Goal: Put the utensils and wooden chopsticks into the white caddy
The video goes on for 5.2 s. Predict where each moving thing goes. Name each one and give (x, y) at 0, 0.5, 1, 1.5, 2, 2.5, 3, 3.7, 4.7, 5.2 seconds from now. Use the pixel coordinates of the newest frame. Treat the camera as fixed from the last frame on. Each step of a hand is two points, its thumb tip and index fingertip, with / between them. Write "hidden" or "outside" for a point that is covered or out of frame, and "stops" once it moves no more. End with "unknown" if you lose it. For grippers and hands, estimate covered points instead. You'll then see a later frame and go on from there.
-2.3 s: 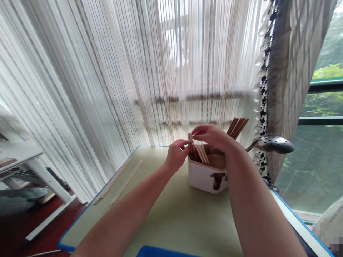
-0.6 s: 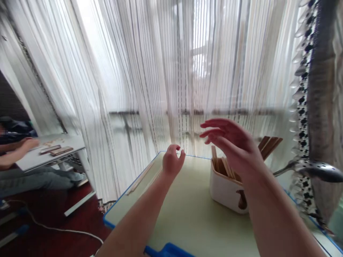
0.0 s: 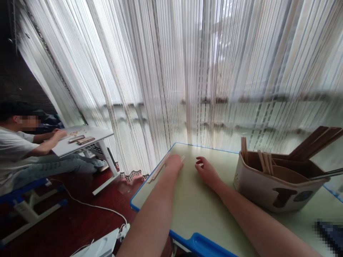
light wooden chopstick: hidden hidden (195, 161) (204, 153) (214, 144) (234, 140) (270, 119) (262, 135) (255, 146) (248, 147)
left hand: (182, 163)/(179, 161) (188, 166)/(187, 165) (198, 162)/(195, 162) (205, 156)/(204, 154) (208, 157)/(209, 155) (226, 160)/(225, 158) (252, 147)/(252, 145) (249, 153)/(250, 153) (251, 150)/(247, 150) (246, 151)/(241, 151)
right hand: (197, 165)/(196, 159) (197, 163)/(196, 159) (202, 155)/(203, 156) (211, 136)/(209, 137) (224, 130)/(220, 129) (245, 121)/(240, 119) (277, 120)/(271, 121) (271, 122)/(264, 125) (259, 132)/(254, 133) (250, 130)/(246, 130)

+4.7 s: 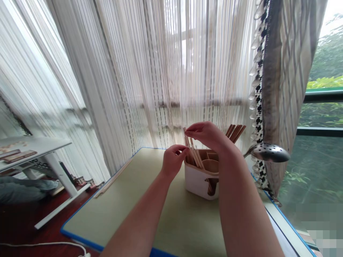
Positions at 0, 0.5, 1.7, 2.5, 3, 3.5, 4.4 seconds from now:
left hand: (188, 148)/(187, 148) (186, 150)/(184, 150) (184, 150)/(186, 149) (184, 150)/(183, 146) (150, 158)/(151, 154) (140, 167)/(144, 165) (141, 168)/(136, 167)
right hand: (187, 132)/(186, 133) (184, 131)/(184, 130) (185, 139)/(183, 136) (193, 141)/(191, 137) (164, 121)/(164, 113) (158, 164)/(159, 163) (156, 165)/(158, 164)

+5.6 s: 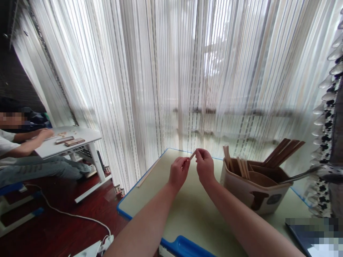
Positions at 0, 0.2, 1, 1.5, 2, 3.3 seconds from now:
light wooden chopstick: (192, 156) (194, 154) (199, 154) (200, 155) (228, 143) (256, 161)
left hand: (188, 162)/(191, 161) (189, 163)/(192, 161) (194, 170)/(197, 169) (196, 174)/(198, 174) (219, 158)/(217, 153) (225, 159)/(225, 158)
right hand: (198, 151)/(196, 151) (201, 145)/(199, 144) (202, 140)/(200, 138) (203, 140)/(201, 138) (235, 127)/(232, 124) (253, 148)/(247, 142)

